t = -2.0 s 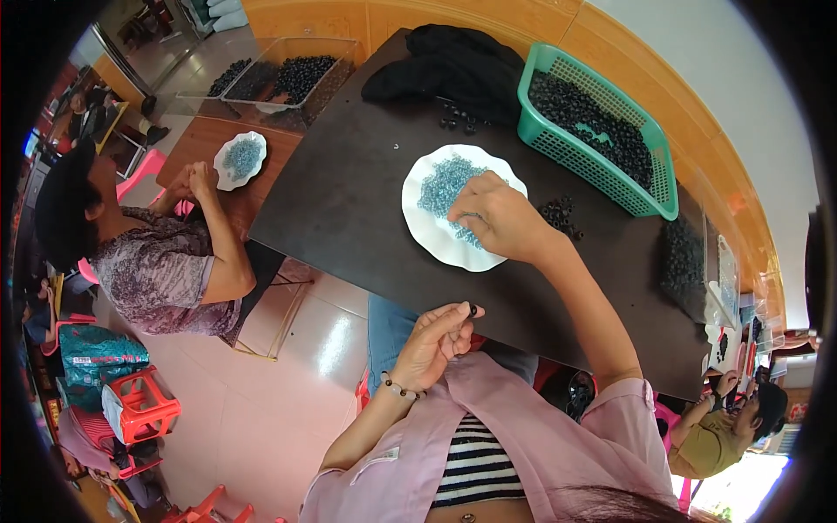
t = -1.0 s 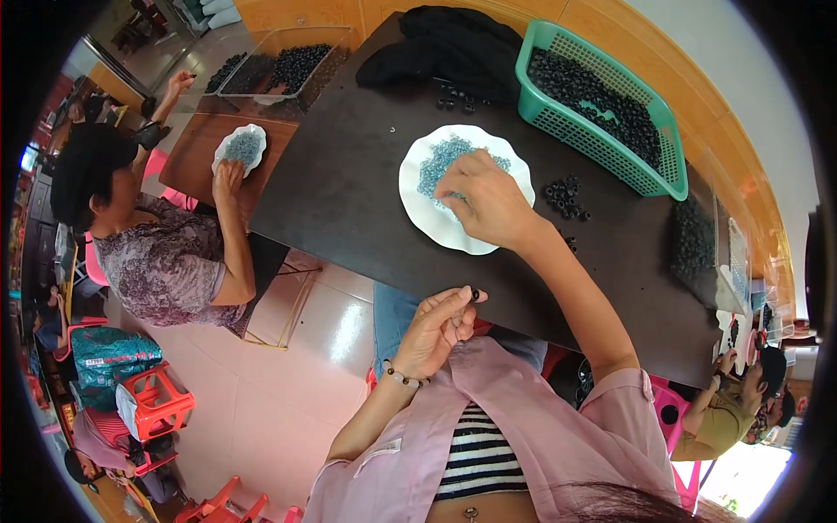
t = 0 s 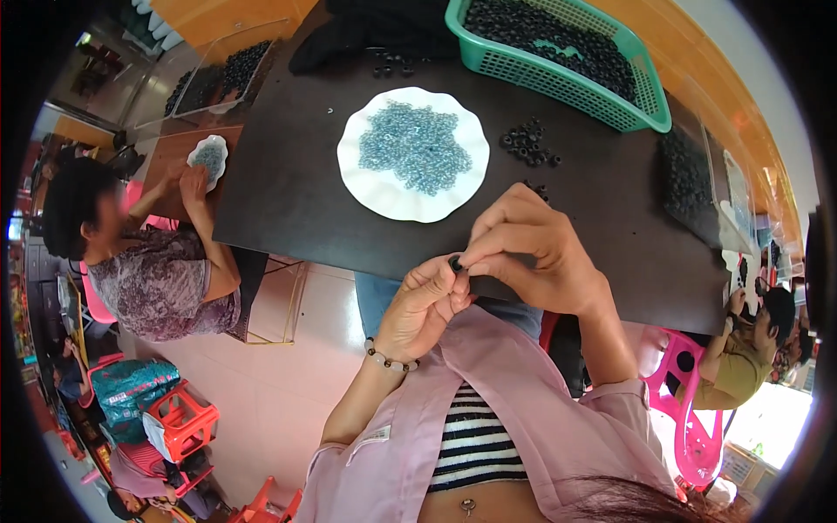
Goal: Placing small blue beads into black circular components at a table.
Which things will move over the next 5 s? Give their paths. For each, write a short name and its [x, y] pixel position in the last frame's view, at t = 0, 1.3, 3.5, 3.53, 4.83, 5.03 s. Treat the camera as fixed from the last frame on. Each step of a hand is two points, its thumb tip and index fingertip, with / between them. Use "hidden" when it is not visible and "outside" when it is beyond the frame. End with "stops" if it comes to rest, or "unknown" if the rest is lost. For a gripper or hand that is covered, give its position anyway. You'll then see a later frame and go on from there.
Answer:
black circular component: [455, 263] [500, 268] [512, 257] [511, 257] [538, 320] [544, 328]
small black ring cap: hidden [549, 191] [520, 252] [519, 252] hidden hidden
small blue bead: [462, 267] [500, 268] hidden hidden hidden hidden
left hand: [441, 265]/[466, 260] [487, 266]/[506, 263] [496, 254]/[511, 252] [497, 255]/[511, 252] [530, 322]/[534, 317] [535, 335]/[539, 323]
right hand: [478, 268]/[474, 258] [570, 197]/[565, 187] [524, 254]/[527, 246] [524, 255]/[527, 247] [551, 324]/[522, 305] [552, 334]/[527, 315]

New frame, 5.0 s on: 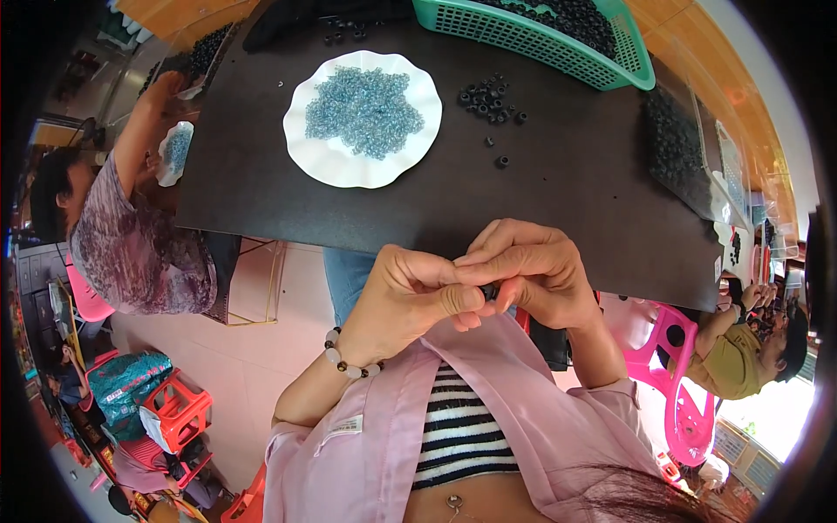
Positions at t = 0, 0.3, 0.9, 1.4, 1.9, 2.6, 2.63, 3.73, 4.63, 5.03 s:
black circular component: [489, 290] [515, 380] [493, 263] [483, 247] [475, 233] [531, 196] [537, 192] [621, 162] hidden hidden
small black ring cap: hidden hidden [501, 261] [488, 245] hidden hidden hidden hidden hidden hidden
left hand: [480, 299]/[486, 286] [502, 375]/[505, 365] [480, 265]/[489, 265] [470, 249]/[476, 252] [467, 233]/[473, 241] [511, 185]/[520, 199] [512, 187]/[520, 200] unknown
right hand: [496, 297]/[468, 275] [519, 391]/[496, 360] [539, 263]/[479, 244] [500, 242]/[467, 229] [486, 234]/[466, 221] [536, 210]/[530, 192] [542, 207]/[534, 190] [625, 162]/[611, 153] [704, 127]/[711, 122] [543, 128]/[542, 106]

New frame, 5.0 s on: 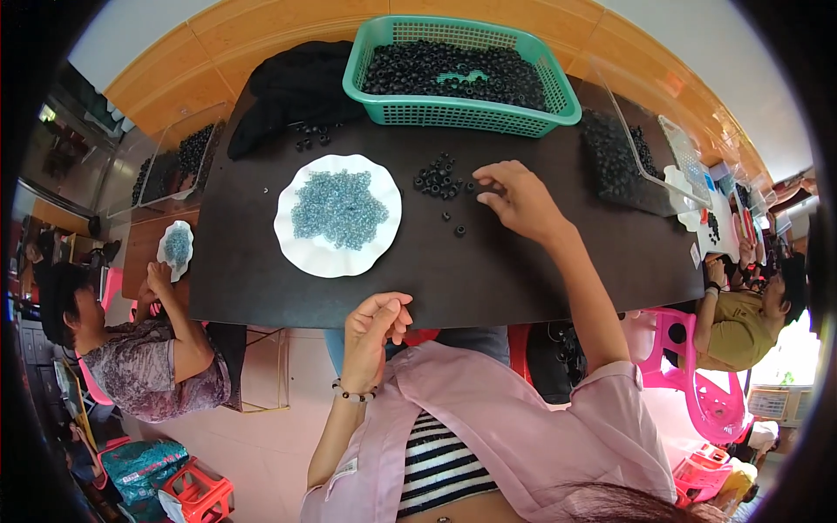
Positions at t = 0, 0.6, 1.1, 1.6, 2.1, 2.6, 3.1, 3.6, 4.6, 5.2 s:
black circular component: [469, 187] [454, 229] [426, 290] [420, 294] [417, 300] [406, 306] [376, 302] [362, 301] [350, 287] [353, 289]
left hand: [394, 301]/[408, 300] [400, 291]/[418, 291] [411, 288]/[427, 286] [408, 290]/[428, 286] [403, 299]/[424, 300] [396, 304]/[414, 298] [367, 302]/[384, 302] [357, 300]/[377, 297] [341, 284]/[364, 283] [344, 287]/[367, 284]
right hand: [489, 193]/[483, 175] [465, 232]/[454, 217] [445, 298]/[417, 265] [439, 299]/[416, 267] [435, 302]/[413, 279] [426, 311]/[404, 287] [439, 204]/[430, 193] [352, 242]/[341, 239] [343, 196]/[335, 202] [336, 199]/[332, 193]

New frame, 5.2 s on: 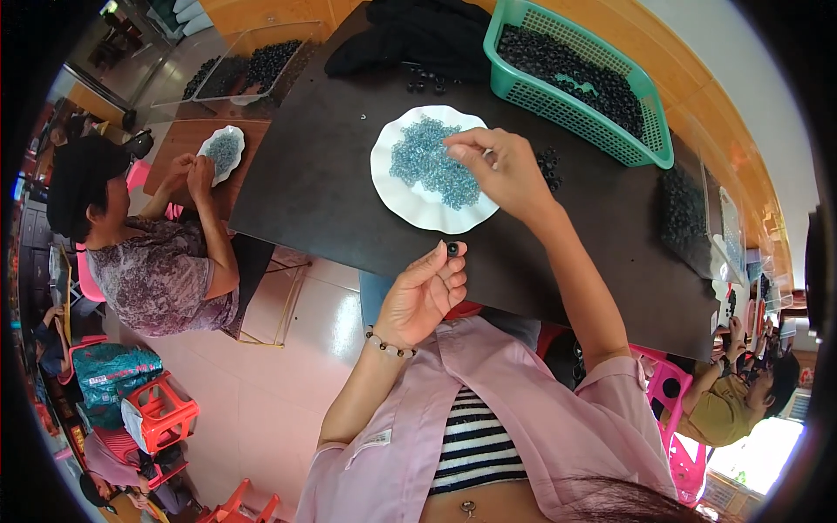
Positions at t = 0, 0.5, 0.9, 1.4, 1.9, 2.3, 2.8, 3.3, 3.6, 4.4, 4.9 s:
black circular component: [452, 248] [453, 249] [451, 248] [451, 247] [452, 248] [451, 248] [450, 246] [450, 245] [448, 245] [483, 256] [485, 263]
small blue bead: hidden hidden hidden hidden hidden hidden hidden hidden [433, 174] [488, 251] [485, 263]
left hand: [436, 243]/[459, 248] [436, 243]/[461, 249] [437, 244]/[460, 247] [434, 243]/[461, 247] [435, 243]/[461, 247] [435, 241]/[461, 246] [433, 239]/[460, 244] [433, 240]/[460, 244] [433, 242]/[457, 242] [464, 258]/[477, 260] [473, 266]/[489, 256]
right hand: [456, 153]/[450, 145] [439, 192]/[429, 185] [430, 187]/[428, 182] [447, 186]/[434, 183] [441, 193]/[433, 190] [439, 189]/[436, 182] [443, 176]/[436, 170] [439, 190]/[436, 186] [442, 179]/[442, 175] [498, 251]/[491, 244] [518, 259]/[502, 246]

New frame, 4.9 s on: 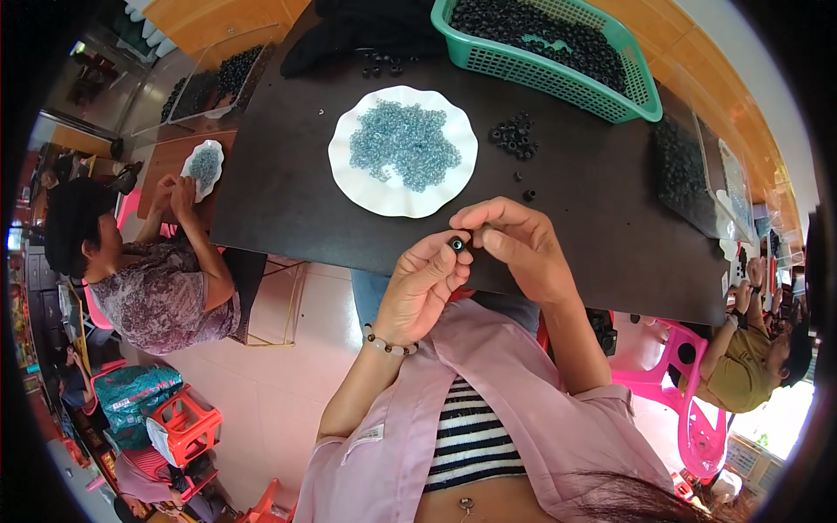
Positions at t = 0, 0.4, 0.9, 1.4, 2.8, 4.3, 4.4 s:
black circular component: [456, 245] [460, 248] [461, 248] [460, 248] [477, 250] [475, 278] [474, 278]
black circular component: [528, 195] [528, 195] [548, 185] hidden hidden [539, 215] [539, 215]
small black ring cap: [517, 177] [517, 177] [517, 177] [515, 171] [486, 247] [483, 285] [482, 285]
left hand: [443, 249]/[462, 237] [450, 252]/[464, 239] [450, 250]/[465, 242] [447, 249]/[465, 241] [462, 252]/[479, 242] [445, 269]/[469, 285] [445, 269]/[470, 287]
right hand: [487, 237]/[469, 226] [568, 197]/[562, 195] [537, 186]/[537, 174] [522, 177]/[520, 167] [491, 254]/[495, 243] [482, 294]/[460, 261] [482, 294]/[460, 260]

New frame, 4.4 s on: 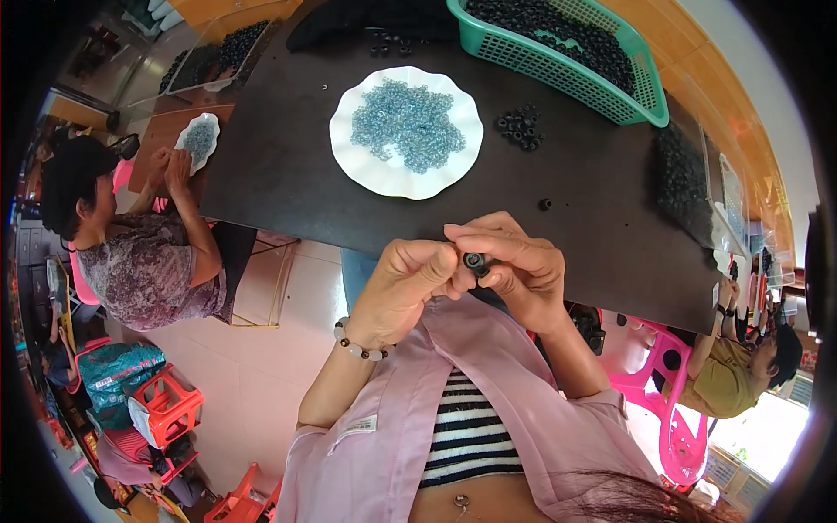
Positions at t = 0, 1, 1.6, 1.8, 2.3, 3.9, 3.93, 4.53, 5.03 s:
black circular component: [544, 204] [544, 204] [544, 204] [544, 204] [544, 204] [551, 203] [552, 204] [499, 243] [492, 253]
left hand: [444, 250]/[467, 271] [451, 250]/[461, 276] [449, 250]/[467, 271] [454, 252]/[471, 276] [462, 265]/[479, 279] [446, 240]/[461, 225] [446, 240]/[461, 225] [481, 239]/[496, 223] [469, 241]/[497, 244]
right hand: [481, 279]/[460, 242] [468, 275]/[457, 236] [470, 271]/[456, 238] [470, 273]/[456, 244] [471, 277]/[461, 252] [550, 212]/[551, 192] [550, 212]/[551, 193] [508, 249]/[509, 234] [489, 267]/[508, 244]

